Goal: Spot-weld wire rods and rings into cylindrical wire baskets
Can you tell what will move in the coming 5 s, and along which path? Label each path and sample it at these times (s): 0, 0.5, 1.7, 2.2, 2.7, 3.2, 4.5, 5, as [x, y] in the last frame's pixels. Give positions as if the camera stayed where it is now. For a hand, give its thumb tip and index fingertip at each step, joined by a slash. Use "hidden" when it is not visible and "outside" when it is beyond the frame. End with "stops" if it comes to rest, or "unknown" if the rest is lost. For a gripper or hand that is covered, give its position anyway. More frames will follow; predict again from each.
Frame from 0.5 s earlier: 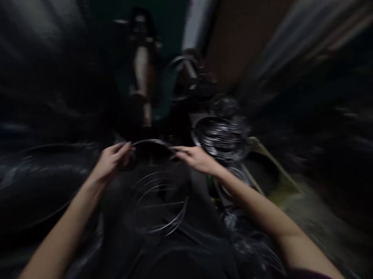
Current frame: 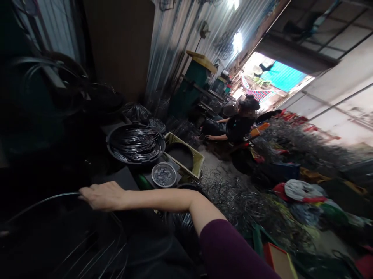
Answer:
wire basket: [76, 244] [83, 253] [65, 262] [61, 246] [61, 249] [61, 248] [51, 247] [45, 258]
right hand: [75, 204]/[82, 198] [77, 200]/[66, 193] [31, 178]/[15, 177] [22, 172]/[17, 169] [16, 174]/[15, 170] [17, 175]/[13, 170] [41, 173]/[56, 179] [78, 171]/[79, 173]

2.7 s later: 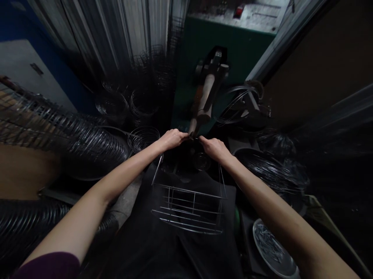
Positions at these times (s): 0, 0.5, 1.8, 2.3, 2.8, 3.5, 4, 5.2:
wire basket: [189, 198] [188, 197] [187, 192] [187, 196] [179, 172] [183, 160] [176, 152] [173, 149]
short metal pin: hidden hidden hidden hidden hidden [257, 213] [200, 148] [194, 141]
left hand: [188, 139]/[188, 138] [186, 139]/[186, 138] [188, 139]/[184, 140] [155, 187]/[162, 194] [157, 166]/[159, 167] [163, 151]/[168, 151] [158, 144]/[163, 145] [159, 137]/[163, 140]
right hand: [202, 143]/[199, 140] [202, 143]/[199, 139] [209, 150]/[208, 157] [233, 166]/[227, 166] [275, 242]/[274, 236] [256, 209]/[254, 205] [200, 148]/[201, 151] [195, 140]/[198, 143]

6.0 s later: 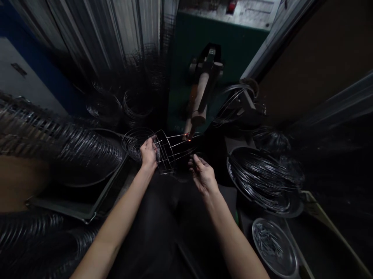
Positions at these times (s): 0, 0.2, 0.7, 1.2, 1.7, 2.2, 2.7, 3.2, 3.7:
wire basket: [168, 151] [166, 152] [176, 168] [175, 179] [176, 166] [172, 160] [166, 156] stops
short metal pin: hidden hidden hidden hidden hidden [221, 180] [193, 148] [190, 145] [190, 144]
left hand: [152, 136]/[156, 136] [151, 139]/[156, 141] [145, 174]/[152, 172] [154, 166]/[160, 174] [157, 159]/[163, 166] [152, 157]/[155, 162] [145, 155]/[150, 159] [146, 149]/[151, 154] [147, 144]/[152, 149]
right hand: [192, 153]/[193, 157] [176, 162]/[176, 164] [187, 175]/[185, 177] [264, 234]/[267, 234] [263, 242]/[262, 242] [221, 178]/[219, 179] [193, 150]/[194, 152] [190, 147]/[193, 149] [189, 141]/[193, 144]

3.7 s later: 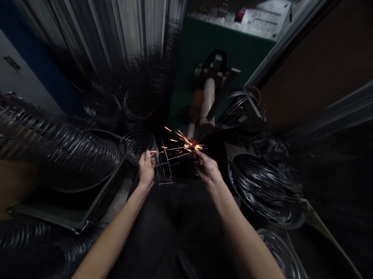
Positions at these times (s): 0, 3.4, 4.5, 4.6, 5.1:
wire basket: hidden [189, 204] [197, 216] [197, 216] [198, 203]
curved wire rod: hidden hidden [213, 181] [207, 179] [202, 168]
left hand: [149, 149]/[153, 154] [180, 196]/[177, 194] [222, 159]/[230, 168] [215, 156]/[220, 162] [182, 202]/[185, 185]
right hand: [193, 148]/[197, 150] [267, 180]/[266, 176] [212, 208]/[205, 205] [204, 204]/[200, 203] [197, 175]/[199, 175]

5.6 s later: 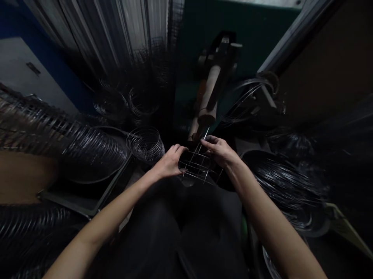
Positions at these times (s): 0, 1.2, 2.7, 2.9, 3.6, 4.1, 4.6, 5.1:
wire basket: [198, 165] [192, 156] [191, 158] stops
curved wire rod: hidden hidden hidden hidden [274, 228] [239, 175] [229, 144] [214, 130]
left hand: [186, 168]/[189, 152] [183, 157]/[187, 141] [160, 179]/[157, 170] [164, 186]/[163, 178] [268, 254]/[266, 240] [253, 162]/[266, 172] [174, 164]/[178, 134] [177, 162]/[177, 146]
right hand: [198, 141]/[204, 141] [194, 133]/[199, 132] [288, 198]/[284, 194] [292, 200]/[284, 198] [286, 201]/[286, 204] [227, 218]/[219, 213] [219, 161]/[221, 162] [205, 136]/[208, 138]

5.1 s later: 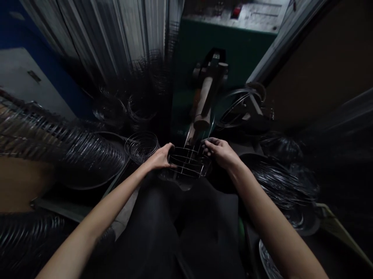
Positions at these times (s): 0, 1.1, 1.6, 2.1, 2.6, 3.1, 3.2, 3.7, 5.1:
wire basket: [189, 164] [187, 159] [186, 159] [187, 158] [186, 158] [184, 177] [183, 187] [189, 215] [189, 219]
curved wire rod: [209, 136] [193, 142] [192, 142] [191, 142] [190, 145] hidden hidden hidden hidden
left hand: [176, 166]/[175, 150] [176, 164]/[175, 146] [175, 165]/[175, 146] [175, 164]/[174, 145] [174, 164]/[174, 144] [166, 187]/[173, 173] [165, 193]/[176, 182] [183, 255]/[188, 226] [176, 252]/[183, 222]
right hand: [201, 141]/[204, 143] [192, 136]/[194, 136] [192, 135]/[193, 135] [191, 134]/[196, 136] [191, 134]/[194, 134] [197, 151]/[202, 155] [199, 164]/[204, 166] [208, 183]/[206, 183] [192, 210]/[192, 209]

